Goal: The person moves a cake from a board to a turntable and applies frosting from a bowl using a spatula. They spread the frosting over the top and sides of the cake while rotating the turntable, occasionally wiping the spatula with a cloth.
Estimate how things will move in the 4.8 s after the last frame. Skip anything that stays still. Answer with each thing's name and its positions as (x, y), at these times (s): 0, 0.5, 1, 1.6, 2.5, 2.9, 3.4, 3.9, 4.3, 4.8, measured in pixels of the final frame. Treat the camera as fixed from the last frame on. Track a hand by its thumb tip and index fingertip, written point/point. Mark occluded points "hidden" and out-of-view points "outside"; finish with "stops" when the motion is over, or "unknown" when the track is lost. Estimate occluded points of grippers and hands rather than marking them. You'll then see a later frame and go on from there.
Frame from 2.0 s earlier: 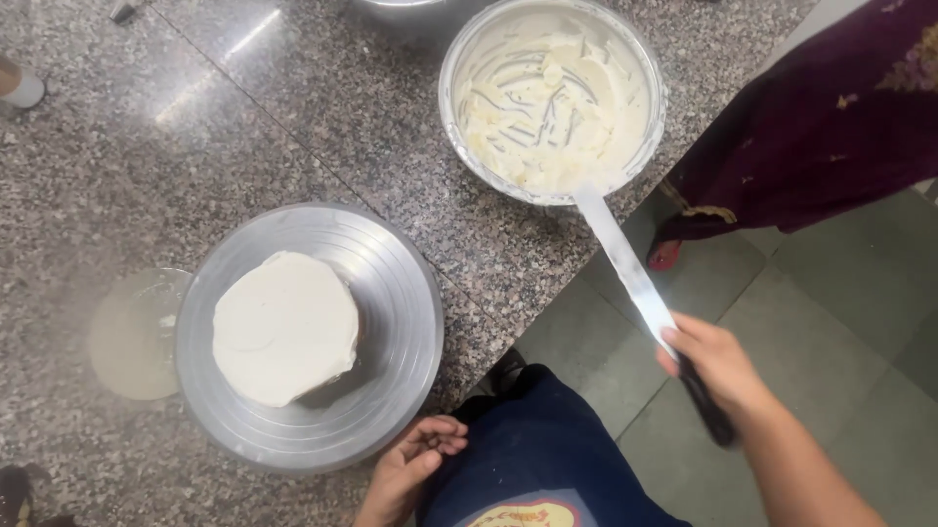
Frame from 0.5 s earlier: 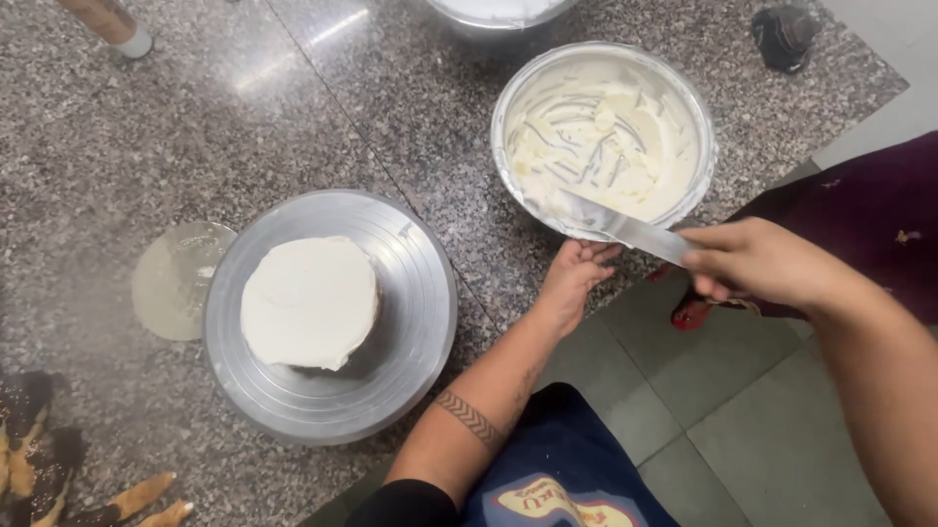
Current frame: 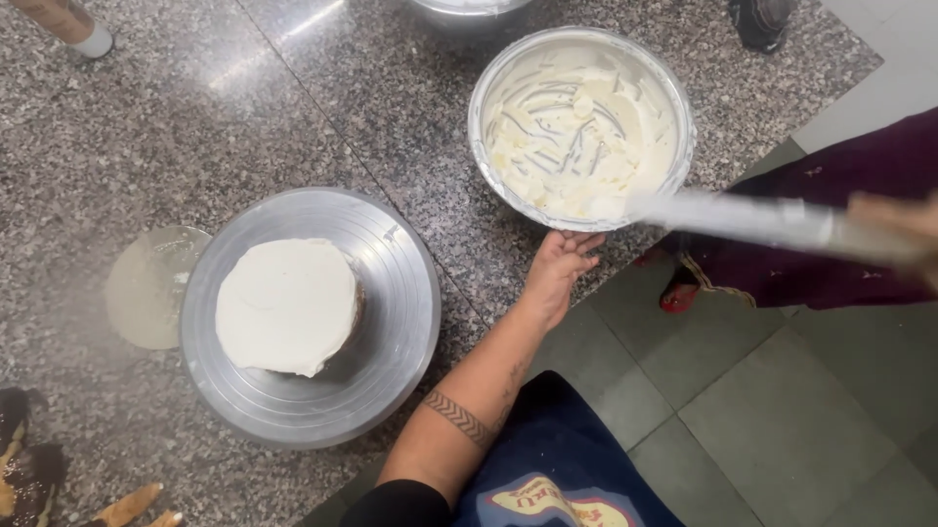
metal icing spatula with black handle: (791, 225) (680, 188) (781, 160) (613, 293) (487, 262) (609, 252) (774, 183) (680, 208) (784, 152) (687, 186)
round metal cake turntable: (309, 318) (309, 318) (309, 318) (309, 318) (295, 336) (308, 331) (322, 328) (320, 319) (326, 320) (341, 305)
round white frosted cake: (287, 307) (287, 307) (287, 307) (287, 307) (282, 316) (297, 315) (304, 313) (297, 306) (299, 307) (333, 285)
left hand: (587, 262)/(591, 223) (589, 257)/(590, 221) (588, 255)/(591, 219) (494, 456)/(520, 416) (305, 424)/(325, 411) (325, 439)/(332, 418) (233, 404)/(244, 380) (230, 410)/(245, 371) (234, 412)/(248, 373) (434, 429)/(461, 421)
right hand: (865, 238)/(835, 214) (734, 255)/(728, 225) (894, 195)/(860, 179) (642, 336)/(646, 345) (530, 318)/(508, 279) (613, 292)/(616, 252) (848, 206)/(800, 181) (729, 251)/(705, 216) (830, 163)/(811, 150) (712, 203)/(688, 191)

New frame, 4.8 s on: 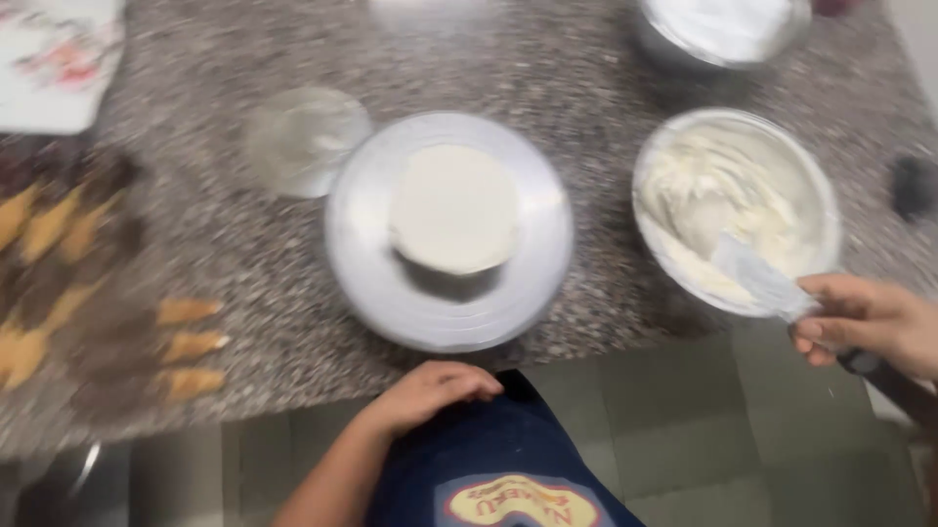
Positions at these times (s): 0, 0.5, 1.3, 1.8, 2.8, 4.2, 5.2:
metal icing spatula with black handle: (794, 302) (516, 229) (480, 269) (480, 261) (848, 284) (837, 289) (521, 290)
round metal cake turntable: (448, 231) (466, 225) (432, 241) (426, 238) (493, 242) (493, 242) (441, 260)
round white frosted cake: (453, 211) (486, 188) (458, 210) (457, 209) (500, 221) (500, 221) (462, 238)
left hand: (475, 381)/(493, 388) (443, 327)/(447, 302) (429, 344)/(440, 317) (405, 303)/(421, 293) (591, 385)/(608, 362) (548, 410)/(566, 386) (447, 327)/(457, 302)
right hand: (811, 327)/(789, 306) (572, 242)/(528, 228) (555, 279)/(500, 239) (559, 276)/(516, 240) (877, 305)/(844, 287) (852, 312)/(835, 300) (582, 304)/(555, 263)

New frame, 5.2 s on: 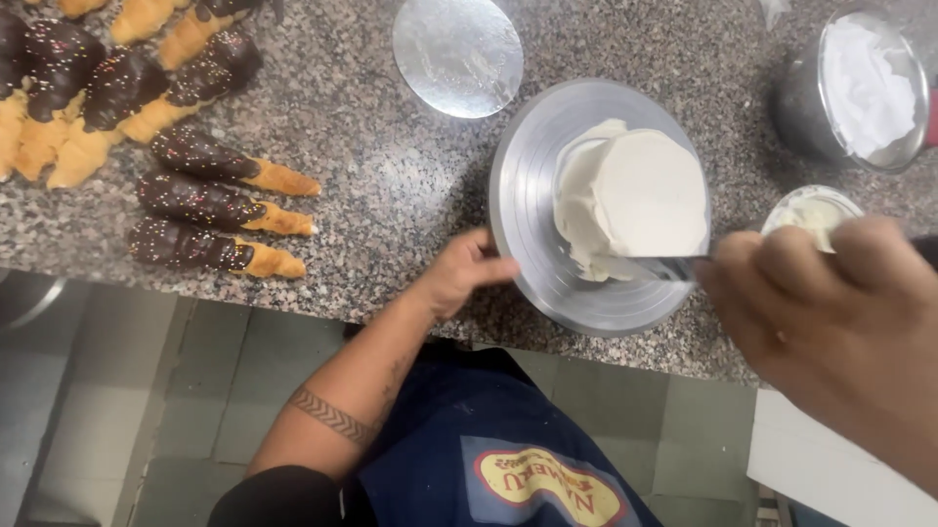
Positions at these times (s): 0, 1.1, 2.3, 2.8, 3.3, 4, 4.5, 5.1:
metal icing spatula with black handle: (682, 268) outside (929, 391) (829, 366) (809, 392) (668, 248) (660, 214) (653, 228)
round metal cake turntable: (601, 206) (614, 204) (623, 214) (623, 214) (623, 214) (598, 204) stops
round white frosted cake: (642, 193) (649, 189) (659, 198) (659, 198) (659, 198) (638, 181) (632, 184) (635, 176)
left hand: (524, 275)/(530, 254) (460, 238)/(467, 238) (760, 359)/(756, 334) (748, 366)/(752, 344) (582, 372)/(581, 366) (510, 259)/(512, 250) (551, 320)/(556, 292) (523, 259)/(524, 252)
right hand: (757, 303)/(739, 254) outside outside (842, 380)/(831, 369) (831, 432)/(809, 409) (768, 290)/(711, 237) (744, 257)/(688, 199) (758, 262)/(713, 215)

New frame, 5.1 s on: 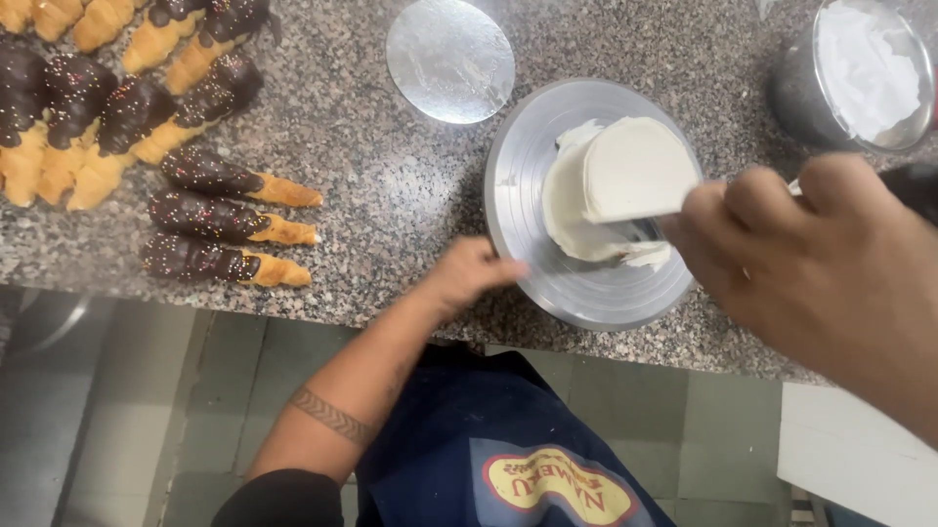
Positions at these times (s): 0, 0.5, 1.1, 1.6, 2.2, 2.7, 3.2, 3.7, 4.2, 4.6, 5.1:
metal icing spatula with black handle: (652, 227) (716, 80) (818, 336) (869, 349) (749, 238) (708, 270) (682, 260) (677, 243) (697, 271) (680, 254) (704, 271)
round metal cake turntable: (594, 203) (591, 216) (566, 209) (562, 208) (606, 204) (608, 222) (603, 214) (605, 217) (613, 216) stops
round white frosted cake: (633, 176) (626, 191) (593, 188) (590, 187) (647, 174) (648, 204) (645, 193) (648, 195) (651, 202) stops
left hand: (526, 263)/(527, 257) (496, 266)/(494, 268) (438, 197)/(450, 194) (428, 203)/(438, 205) (546, 304)/(548, 294) (524, 274)/(522, 257) (528, 281)/(527, 276) (553, 321)/(551, 289) (513, 256)/(505, 260) (551, 300)/(548, 272) (518, 242)/(515, 227)
right hand: (760, 256)/(712, 211) (830, 148)/(795, 87) (818, 343)/(813, 350) (882, 361)/(867, 341) (810, 272)/(775, 243) (794, 301)/(749, 253) (800, 296)/(748, 251) (778, 285)/(746, 234) (812, 301)/(774, 261) (797, 296)/(771, 253) (808, 313)/(752, 251)

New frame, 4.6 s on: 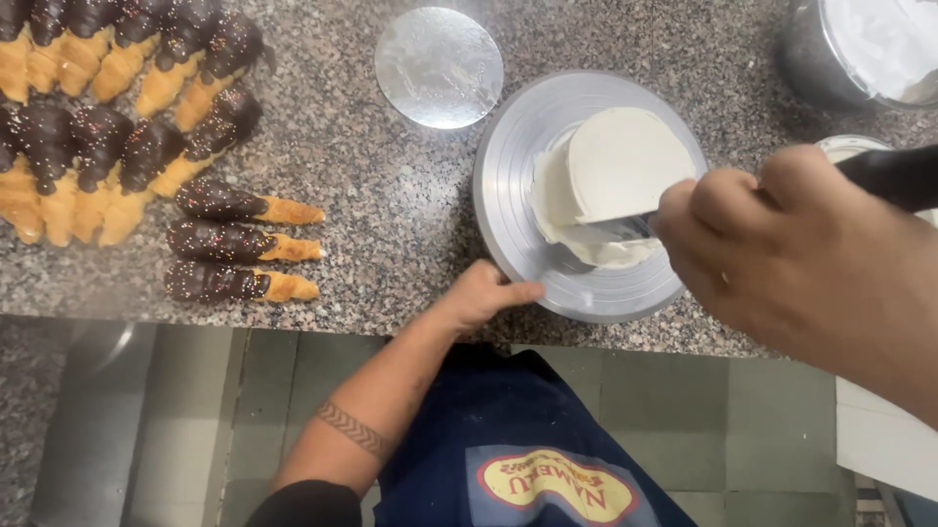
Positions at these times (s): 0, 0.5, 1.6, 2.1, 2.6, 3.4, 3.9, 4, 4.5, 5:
metal icing spatula with black handle: (645, 225) (671, 240) (689, 292) (809, 370) (763, 374) (692, 301) (685, 311) (695, 326) (844, 451) (914, 373)
round metal cake turntable: (589, 196) (591, 200) (588, 208) (577, 205) (559, 204) (556, 205) (548, 205) (544, 206) (551, 195) (563, 197)
round white frosted cake: (624, 173) (624, 176) (612, 191) (597, 186) (567, 185) (560, 185) (550, 183) (547, 185) (561, 181) (577, 180)
left hand: (539, 287)/(538, 260) (497, 233)/(499, 219) (495, 249)/(499, 228) (534, 297)/(540, 282) (464, 132)/(478, 127) (495, 326)/(494, 316) (536, 373)/(541, 358) (519, 342)/(522, 332) (496, 299)/(501, 276) (495, 292)/(502, 286)
right hand: (766, 255)/(735, 214) (779, 271)/(717, 214) (794, 315)/(754, 271) (793, 420)/(811, 393) (763, 415)/(769, 387) (693, 337)/(703, 296) (694, 347)/(703, 308) (711, 357)/(721, 322) (865, 520)/(862, 477) (937, 398)/(928, 404)

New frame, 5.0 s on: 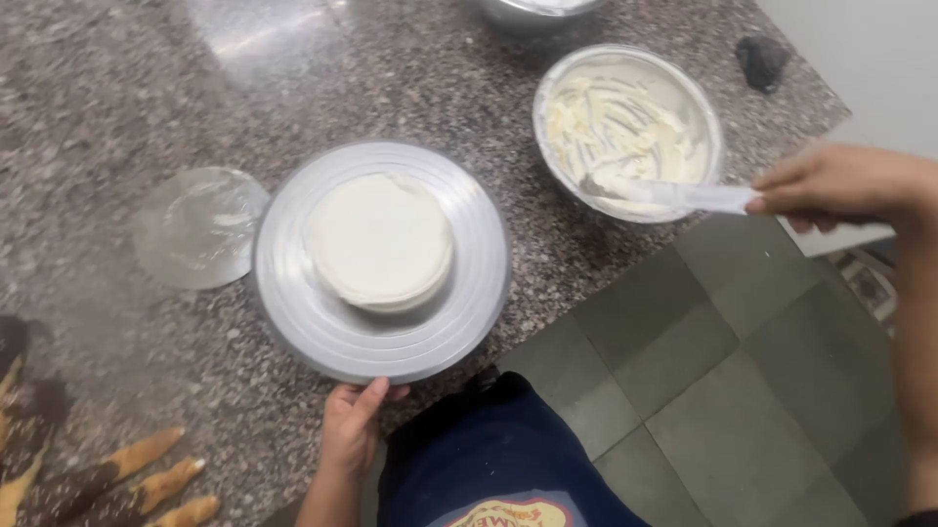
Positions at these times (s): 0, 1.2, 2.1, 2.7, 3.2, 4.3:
metal icing spatula with black handle: (733, 199) (685, 208) (482, 293) (530, 268) (530, 271) (504, 301)
round metal cake turntable: (381, 262) (384, 277) (392, 272) (397, 276) (396, 277) (401, 269)
round white frosted cake: (381, 242) (383, 257) (392, 247) (400, 249) (394, 255) (400, 246)
left hand: (380, 384)/(389, 370) (296, 363)/(306, 349) (382, 384)/(419, 388) (423, 397)/(448, 407) (365, 389)/(410, 396) (439, 398)/(452, 395)
right hand: (757, 210)/(761, 214) (707, 234)/(698, 202) (553, 339)/(509, 297) (584, 332)/(548, 287) (581, 342)/(543, 290) (552, 347)/(521, 298)

